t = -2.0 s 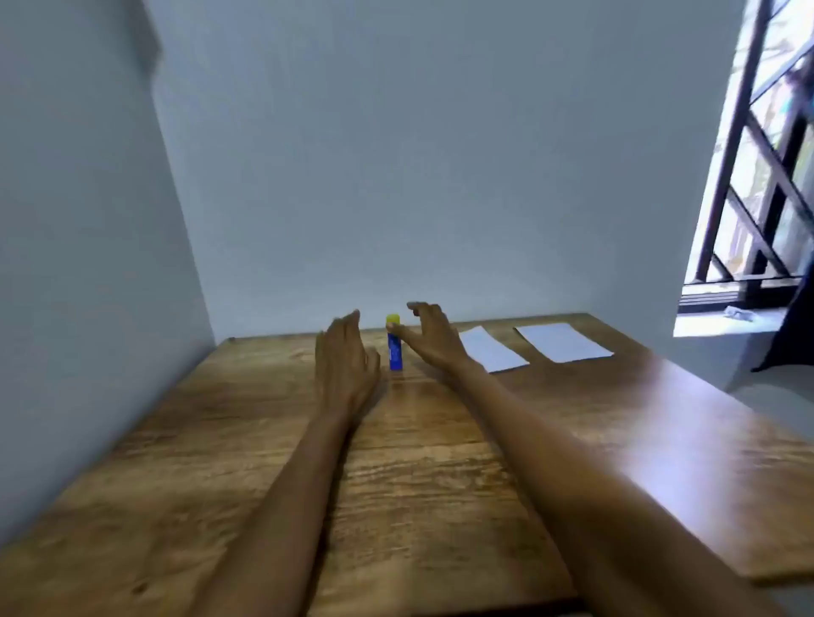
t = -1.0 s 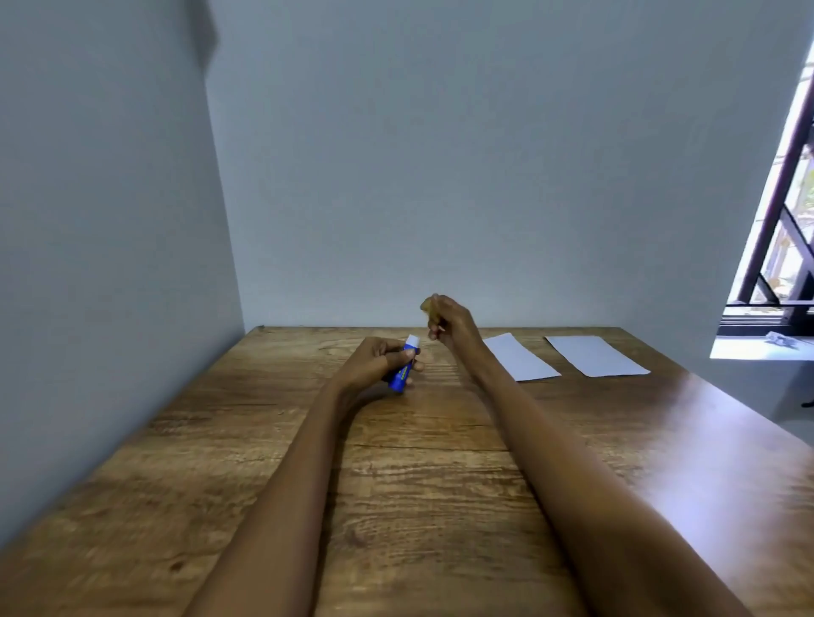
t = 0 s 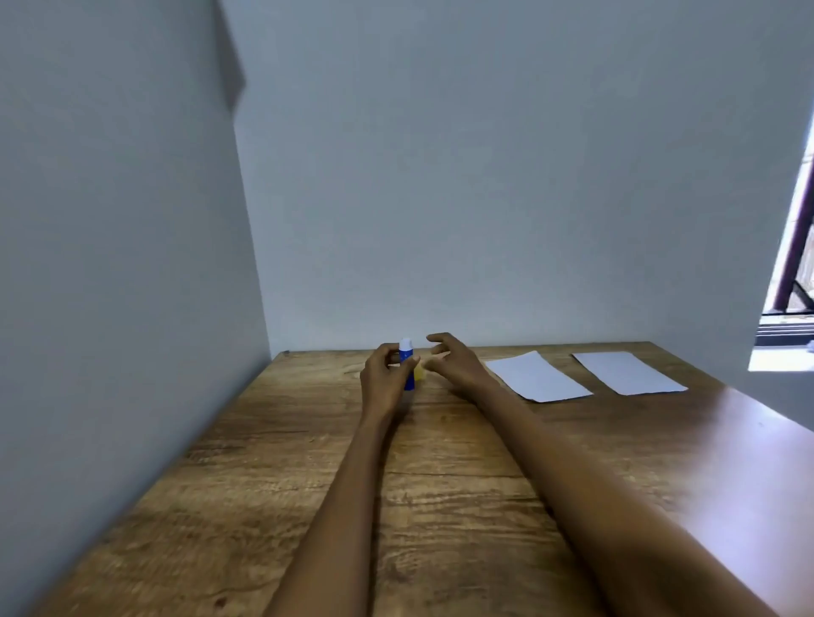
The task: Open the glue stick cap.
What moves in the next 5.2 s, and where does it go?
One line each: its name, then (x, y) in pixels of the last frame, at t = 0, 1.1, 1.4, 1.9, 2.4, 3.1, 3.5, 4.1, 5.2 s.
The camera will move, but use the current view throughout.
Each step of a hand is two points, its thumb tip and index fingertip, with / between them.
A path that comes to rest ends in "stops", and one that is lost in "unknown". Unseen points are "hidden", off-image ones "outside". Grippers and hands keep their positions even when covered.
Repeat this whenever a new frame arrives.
blue glue stick: (407, 361) (461, 332) (449, 331) (441, 334) (447, 339) (473, 337) (470, 338) (460, 339) (443, 360)
left hand: (415, 354)/(407, 350) (469, 323)/(461, 315) (455, 326)/(451, 316) (449, 325)/(443, 321) (455, 328)/(448, 321) (480, 334)/(477, 318) (476, 335)/(472, 318) (466, 330)/(461, 317) (453, 358)/(445, 350)
right hand: (424, 362)/(425, 341) (473, 331)/(463, 362) (458, 350)/(451, 358) (454, 347)/(440, 346) (461, 343)/(439, 352) (481, 330)/(460, 359) (481, 331)/(469, 368) (471, 342)/(463, 366) (449, 371)/(441, 363)

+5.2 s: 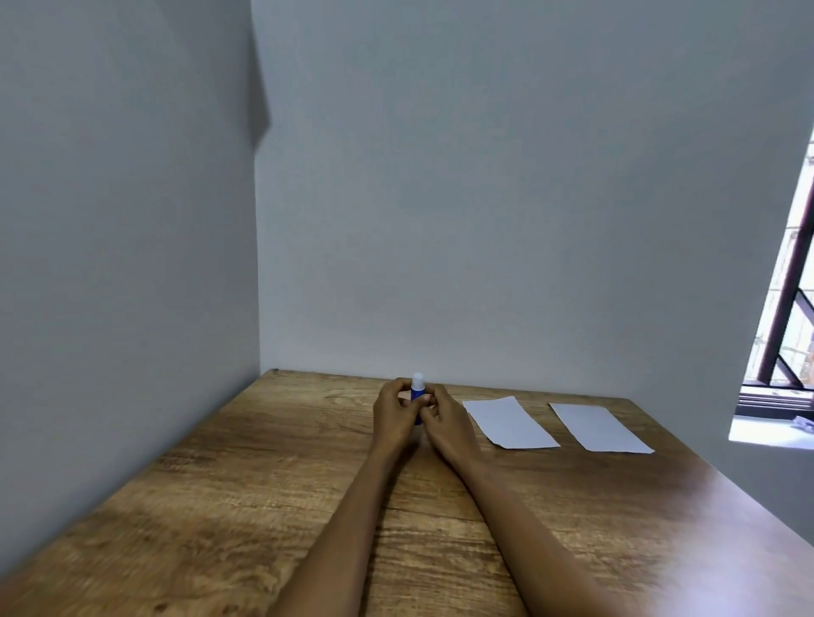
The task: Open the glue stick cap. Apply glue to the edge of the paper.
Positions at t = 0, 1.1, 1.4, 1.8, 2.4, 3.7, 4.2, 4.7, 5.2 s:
blue glue stick: (417, 396) (416, 413) (416, 413) (416, 413) (416, 413) (379, 434) (372, 436) (407, 422) (431, 402)
white paper sheet: (509, 424) (511, 426) (520, 418) (497, 438) (425, 495) (419, 502) stops
left hand: (426, 395)/(421, 386) (488, 406)/(469, 407) (496, 411)/(493, 403) (492, 455)/(477, 411) (355, 479)/(355, 458) (344, 474)/(358, 468) (349, 489)/(368, 477) (350, 490)/(369, 478) (355, 483)/(369, 471)
right hand: (422, 408)/(416, 399) (539, 422)/(535, 432) (532, 421)/(532, 425) (519, 425)/(520, 410) (440, 455)/(445, 446) (373, 409)/(382, 429) (361, 418)/(376, 426) (401, 405)/(416, 414) (433, 388)/(442, 394)

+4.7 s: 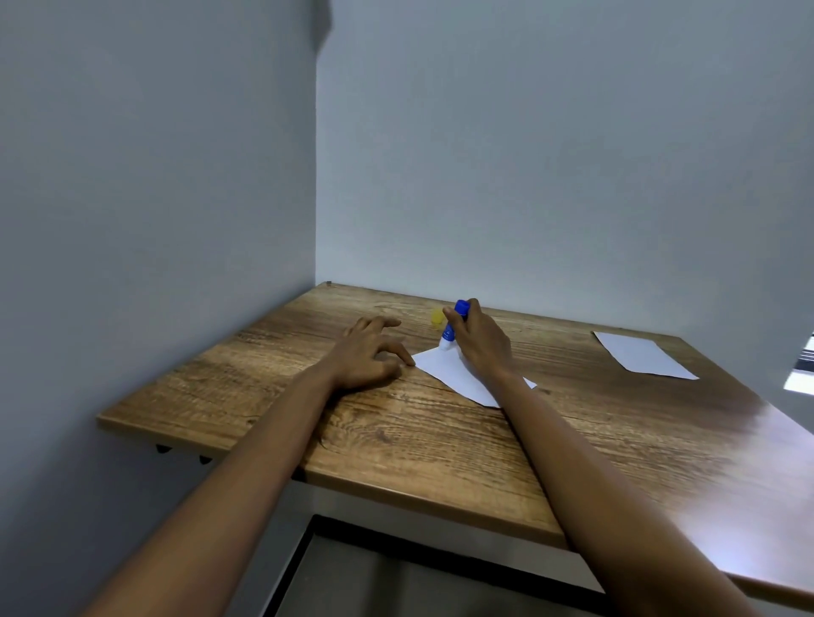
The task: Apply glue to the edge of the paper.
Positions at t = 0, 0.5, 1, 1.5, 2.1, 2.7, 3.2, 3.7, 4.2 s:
blue glue stick: (453, 326) (476, 311) (475, 319) (470, 322) (473, 327) (497, 331) (506, 334) (507, 323) (491, 324)
white paper sheet: (463, 375) (463, 375) (479, 372) (479, 375) (471, 370) (458, 359) (453, 358) (448, 358) (460, 365)
left hand: (400, 368)/(416, 364) (404, 364)/(416, 359) (455, 364)/(458, 340) (460, 373)/(459, 348) (453, 367)/(446, 342) (437, 359)/(425, 337) (436, 358)/(424, 337) (472, 359)/(476, 361) (474, 370)/(481, 357)
right hand: (448, 308)/(461, 320) (480, 296)/(487, 305) (475, 300)/(481, 318) (465, 306)/(476, 324) (467, 307)/(483, 331) (497, 309)/(510, 334) (507, 311)/(515, 333) (506, 298)/(517, 325) (485, 302)/(503, 327)

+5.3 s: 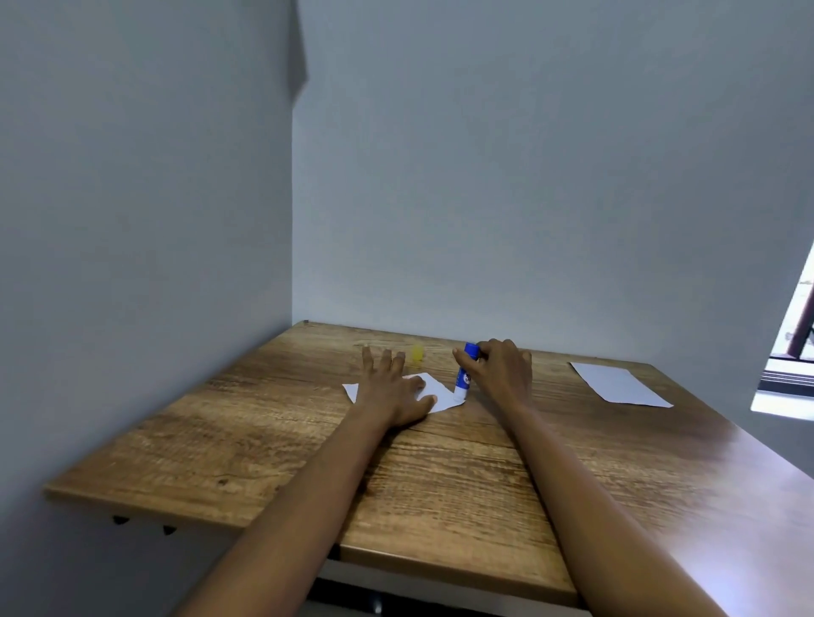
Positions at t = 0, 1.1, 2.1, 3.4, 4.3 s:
blue glue stick: (466, 373) (470, 357) (457, 365) (466, 375) (469, 365)
white paper sheet: (420, 393) (435, 417) (449, 420) (417, 400) (454, 431)
left hand: (432, 395)/(420, 379) (437, 393)/(442, 393) (443, 411)/(439, 390) (408, 390)/(393, 374) (449, 422)/(453, 400)
right hand: (458, 350)/(476, 372) (465, 333)/(481, 358) (443, 347)/(467, 365) (463, 353)/(477, 371) (462, 339)/(480, 363)

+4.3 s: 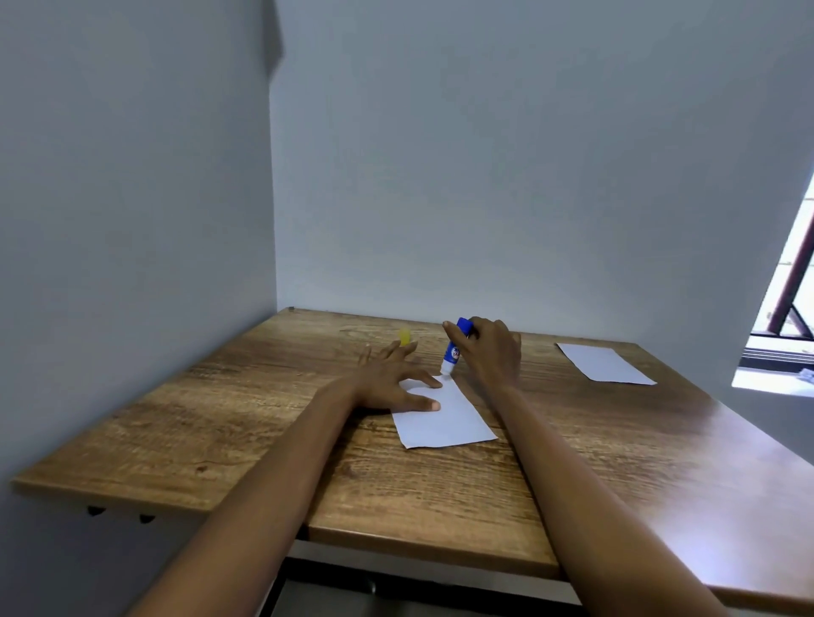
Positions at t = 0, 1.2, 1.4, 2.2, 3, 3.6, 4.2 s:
blue glue stick: (455, 347) (447, 356) (450, 355) (452, 351) (438, 362) (474, 319) (447, 321)
white paper sheet: (440, 412) (414, 387) (407, 384) (416, 391) (387, 380) (375, 384) (375, 384)
left hand: (435, 404)/(440, 382) (406, 378)/(388, 358) (396, 373)/(378, 354) (432, 392)/(436, 380) (409, 375)/(392, 372) (414, 347)/(421, 339) (438, 305)/(451, 318)
right hand: (448, 321)/(466, 345) (444, 334)/(451, 346) (442, 332)/(457, 353) (443, 328)/(464, 347) (426, 336)/(446, 358) (474, 322)/(478, 325) (439, 334)/(446, 328)

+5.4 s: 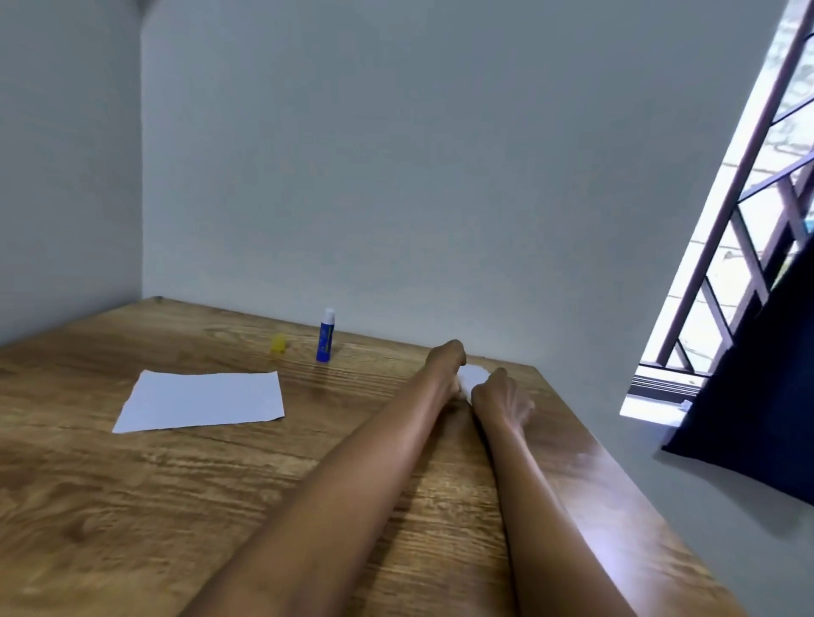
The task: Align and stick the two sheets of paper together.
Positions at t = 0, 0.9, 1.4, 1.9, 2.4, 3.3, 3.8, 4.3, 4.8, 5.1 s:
white paper sheet: (203, 399) (203, 399) (220, 404) (230, 359) (226, 338) hidden hidden (229, 350) hidden hidden
white paper sheet: (472, 380) (362, 357) (320, 339) (320, 337) (285, 357) (286, 361) (280, 361) (293, 360) stops
left hand: (459, 366)/(466, 365) (318, 354)/(327, 347) (252, 390)/(229, 367) (218, 319)/(228, 333) (237, 324)/(243, 333) (251, 325)/(263, 342) (246, 326)/(253, 341) (237, 313)/(264, 332) (248, 318)/(278, 336) (240, 312)/(278, 337)
right hand: (493, 389)/(497, 383) (403, 363)/(396, 367) (352, 349)/(344, 352) (351, 345)/(343, 346) (320, 351)/(308, 353) (325, 350)/(312, 351) (324, 353)/(310, 359) (328, 350)/(319, 363) (329, 350)/(316, 354) (328, 349)/(315, 353)

